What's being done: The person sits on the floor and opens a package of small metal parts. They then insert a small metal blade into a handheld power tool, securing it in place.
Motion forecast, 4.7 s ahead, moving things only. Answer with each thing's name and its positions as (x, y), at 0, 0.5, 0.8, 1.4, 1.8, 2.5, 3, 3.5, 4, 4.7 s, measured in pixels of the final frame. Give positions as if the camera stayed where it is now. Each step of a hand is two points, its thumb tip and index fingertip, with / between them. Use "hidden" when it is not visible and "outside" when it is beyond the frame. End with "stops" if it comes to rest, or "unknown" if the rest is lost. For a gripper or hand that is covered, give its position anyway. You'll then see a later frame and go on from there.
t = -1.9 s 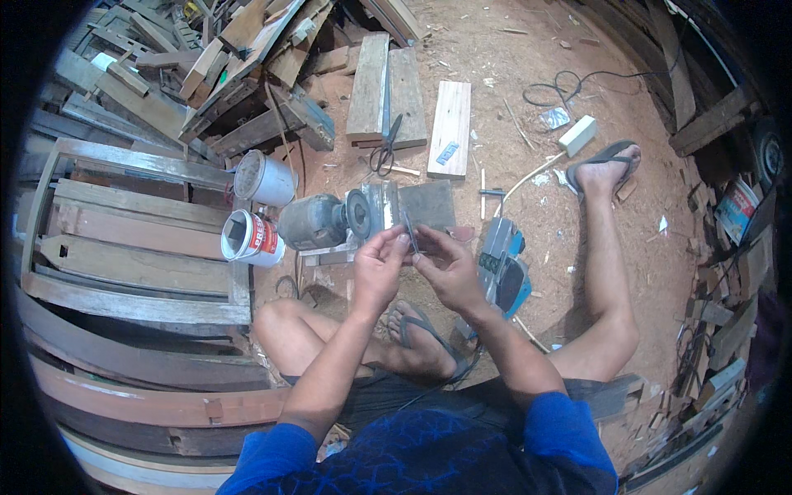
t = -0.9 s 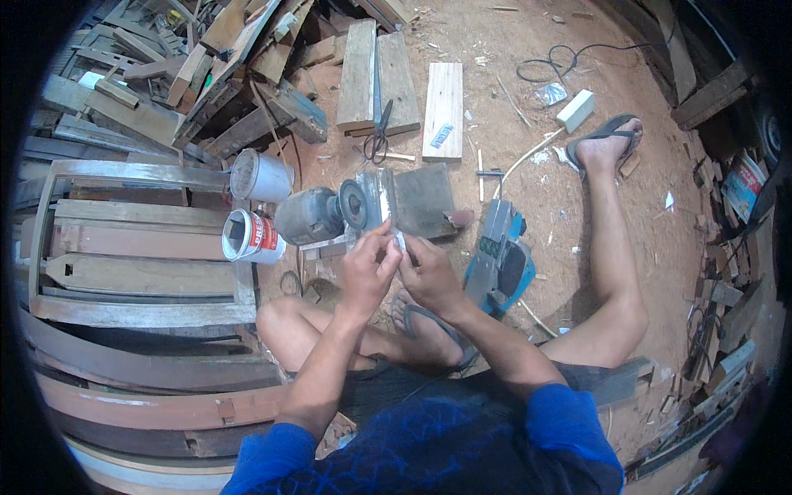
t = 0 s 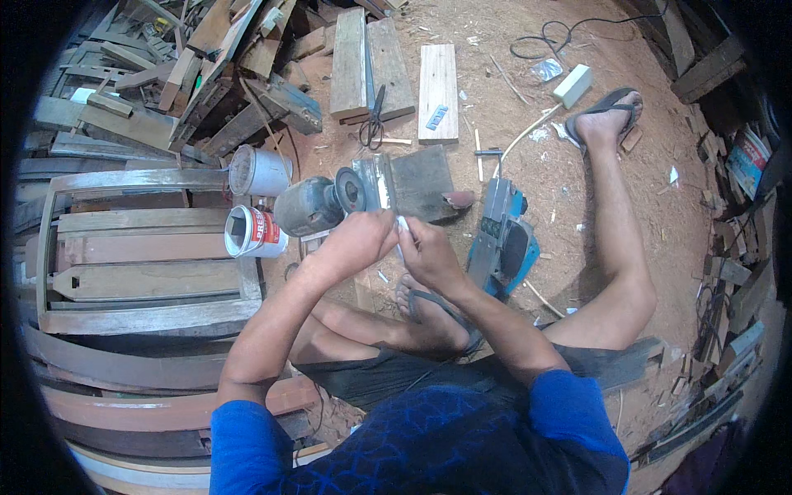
slotted metal planer blade: hidden hidden hidden hidden (367, 239) (372, 233) (378, 236) (376, 238) (373, 234) (397, 235)
clear plastic sleeve: (401, 228) (399, 246) (395, 246) (397, 243) (369, 241) (375, 235) (379, 239) (377, 241) (374, 239) (372, 266)
white paper slip: (402, 226) (401, 251) (398, 248) (401, 246) (398, 226) hidden hidden hidden hidden hidden
left hand: (397, 231)/(385, 228) (393, 230)/(382, 237) (382, 220)/(383, 217) (381, 214)/(392, 215) (344, 211)/(358, 210) (358, 207)/(366, 205) (357, 208)/(373, 207) (356, 211)/(368, 208) (359, 211)/(365, 206) (354, 250)/(349, 238)
right hand: (401, 233)/(401, 228) (398, 235)/(392, 235) (396, 236)/(391, 230) (403, 230)/(409, 230) (413, 216)/(416, 214) (389, 225)/(380, 223) (392, 226)/(388, 219) (390, 231)/(387, 224) (383, 242)/(380, 235) (407, 224)/(407, 219)

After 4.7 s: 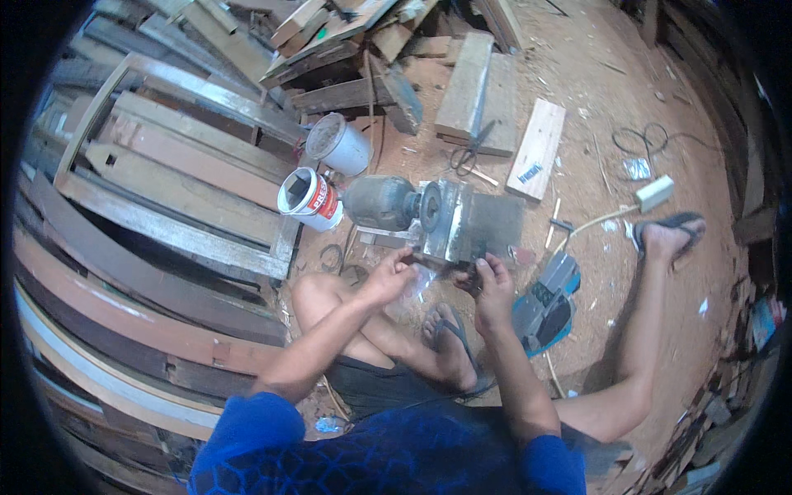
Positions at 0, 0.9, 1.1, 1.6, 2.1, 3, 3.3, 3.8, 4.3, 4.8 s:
slotted metal planer blade: (463, 267) (536, 189) (538, 177) (533, 181) (537, 179) (445, 198) (447, 203) (444, 236) (450, 226) (475, 165)
slotted metal planer blade: (530, 173) (530, 173) (535, 155) (529, 162) (534, 170) (430, 189) (429, 198) (430, 231) (441, 219) (460, 160)
clear plastic sleeve: (418, 282) (481, 291) stops
left hand: (414, 263)/(411, 249) (469, 254)/(472, 243) (468, 266)/(469, 259) (467, 261)/(468, 253) (467, 250)/(466, 242) (453, 218)/(461, 194) (453, 221)/(459, 193) (435, 204)/(454, 213) (448, 210)/(457, 212) (463, 185)/(467, 181)
right hand: (477, 262)/(477, 256) (535, 177)/(535, 177) (535, 152)/(535, 152) (533, 175)/(547, 173) (533, 180)/(543, 175) (452, 216)/(452, 197) (454, 219)/(450, 201) (456, 249)/(449, 233) (453, 229)/(451, 225) (484, 164)/(487, 149)

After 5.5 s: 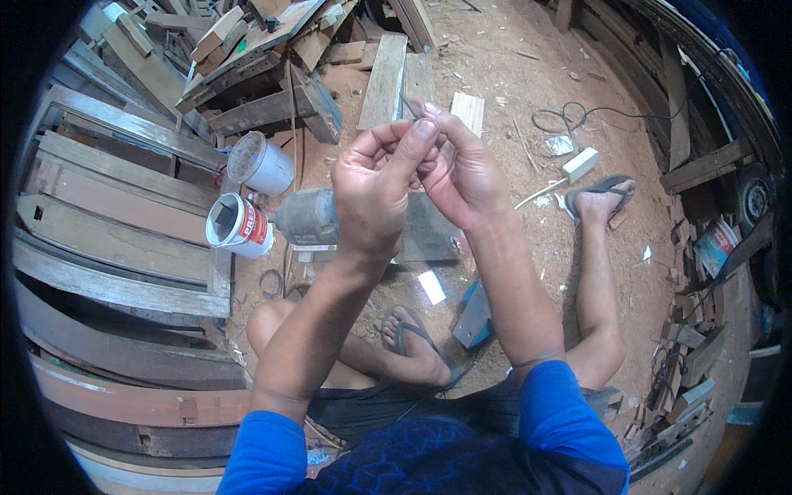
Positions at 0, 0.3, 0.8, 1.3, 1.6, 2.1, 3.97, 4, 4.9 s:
slotted metal planer blade: (415, 111) (419, 97) (427, 102) (418, 149) (422, 143) (450, 118) (406, 211) (420, 223) (417, 202)
slotted metal planer blade: (413, 109) (417, 94) (421, 100) (420, 148) (423, 144) (451, 118) hidden hidden (449, 155)
left hand: (421, 128)/(423, 130) (429, 118)/(432, 120) (430, 127)/(433, 126) (413, 130)/(427, 130) (413, 129)/(429, 128) (419, 169)/(423, 164) (401, 231)/(394, 234) (409, 238)/(402, 240) (416, 203)/(420, 213)
right hand: (435, 109)/(419, 110) (443, 98)/(425, 99) (441, 107)/(423, 97) (417, 171)/(426, 127) (420, 170)/(432, 126) (467, 122)/(466, 105) (429, 187)/(431, 185) (438, 183)/(443, 181) (456, 150)/(459, 143)

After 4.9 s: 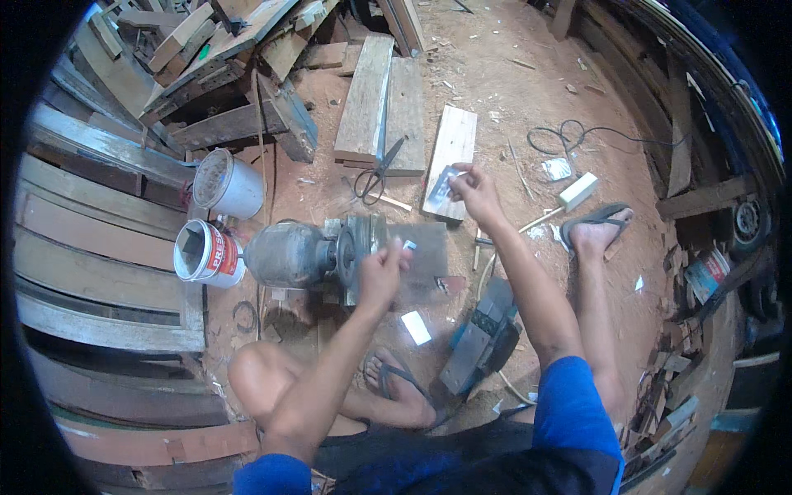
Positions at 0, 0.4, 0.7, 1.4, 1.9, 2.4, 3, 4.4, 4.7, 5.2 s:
slotted metal planer blade: (443, 184) (434, 229) (432, 224) (417, 239) (412, 256) (377, 276) (378, 275) (410, 238) (399, 239) (392, 246)
left hand: (405, 244)/(408, 254) (426, 212)/(438, 216) (396, 259)/(408, 255) (428, 324)/(428, 289) (431, 357)/(438, 320) (399, 368)/(404, 334) (395, 344)/(401, 321) (431, 303)/(411, 271) (426, 305)/(405, 271) (416, 301)/(399, 271)
right hand: (452, 180)/(454, 171) (437, 236)/(437, 213) (453, 215)/(455, 186) (443, 215)/(414, 211) (439, 220)/(410, 223) (406, 239)/(377, 232) (408, 238)/(383, 237) (420, 236)/(392, 222) (410, 234)/(381, 230) (407, 239)/(382, 239)

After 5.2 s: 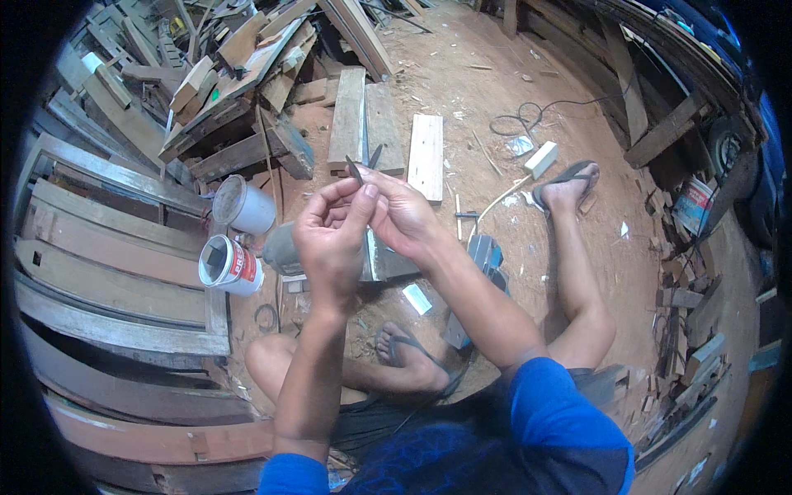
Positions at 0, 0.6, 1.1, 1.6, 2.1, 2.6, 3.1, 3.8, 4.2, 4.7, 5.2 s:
blue electric hand planer: (475, 278) (475, 278) (475, 278) (475, 278) (472, 303) (419, 343) (401, 337) (469, 337) (499, 325) (493, 326) (492, 332)
T-handle socket wrench: (469, 217) (469, 217) (469, 217) (469, 217) (469, 217) (469, 217) (469, 217) (523, 283) (534, 301) (533, 308) (541, 319)
slotted metal planer blade: (354, 171) (352, 176) (422, 209) hidden hidden hidden hidden hidden hidden hidden hidden
left hand: (369, 192)/(359, 182) (365, 194)/(352, 186) (372, 273)/(372, 286) (391, 298)/(388, 288) (412, 302)/(408, 295) (390, 346)/(403, 336) (380, 348)/(376, 331) (436, 335)/(438, 312) (475, 318)/(463, 299) (469, 319)/(454, 309) (483, 312)/(470, 292)
right hand: (365, 171)/(351, 176) (362, 176)/(349, 176) (422, 202)/(422, 195) (466, 219)/(484, 206) (484, 292)/(506, 270) (437, 288)/(423, 289) (478, 225)/(485, 221) (536, 278)/(529, 270) (534, 306)/(530, 297) (528, 309)/(527, 302) (553, 317)/(541, 317)

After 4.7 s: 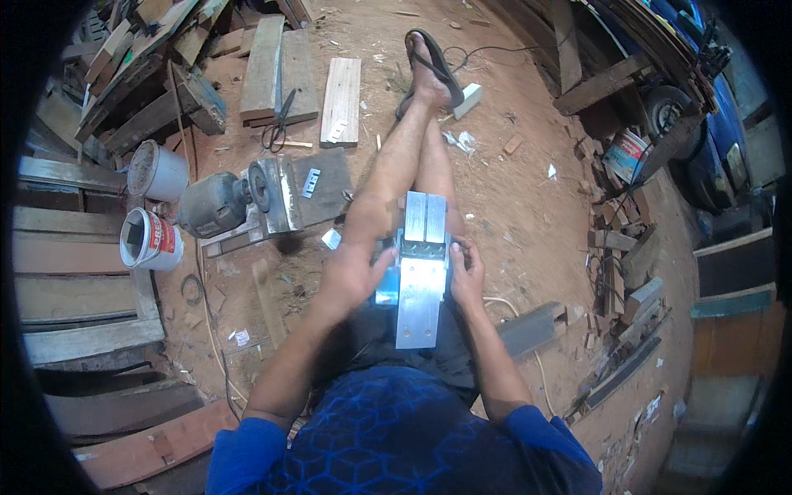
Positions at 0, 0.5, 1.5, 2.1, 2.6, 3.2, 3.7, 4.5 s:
blue electric hand planer: (420, 266) (419, 272) (425, 273) (423, 273) (424, 276) (424, 283) stops
T-handle socket wrench: (460, 245) (470, 255) (461, 244) (456, 244) (451, 250) (456, 236) (448, 237) (438, 249)
left hand: (393, 259)/(377, 250) (407, 251)/(391, 231) (416, 250)/(402, 229) (415, 247)/(403, 227) (415, 249)/(403, 228) (462, 228)/(455, 225) (437, 248)/(445, 231) (438, 256)/(437, 232)
right hand: (454, 246)/(453, 239) (483, 253)/(470, 253) (463, 239)/(456, 252) (458, 235)/(453, 245) (454, 242)/(451, 252) (451, 237)/(449, 230) (452, 232)/(452, 245) (442, 256)/(446, 241)

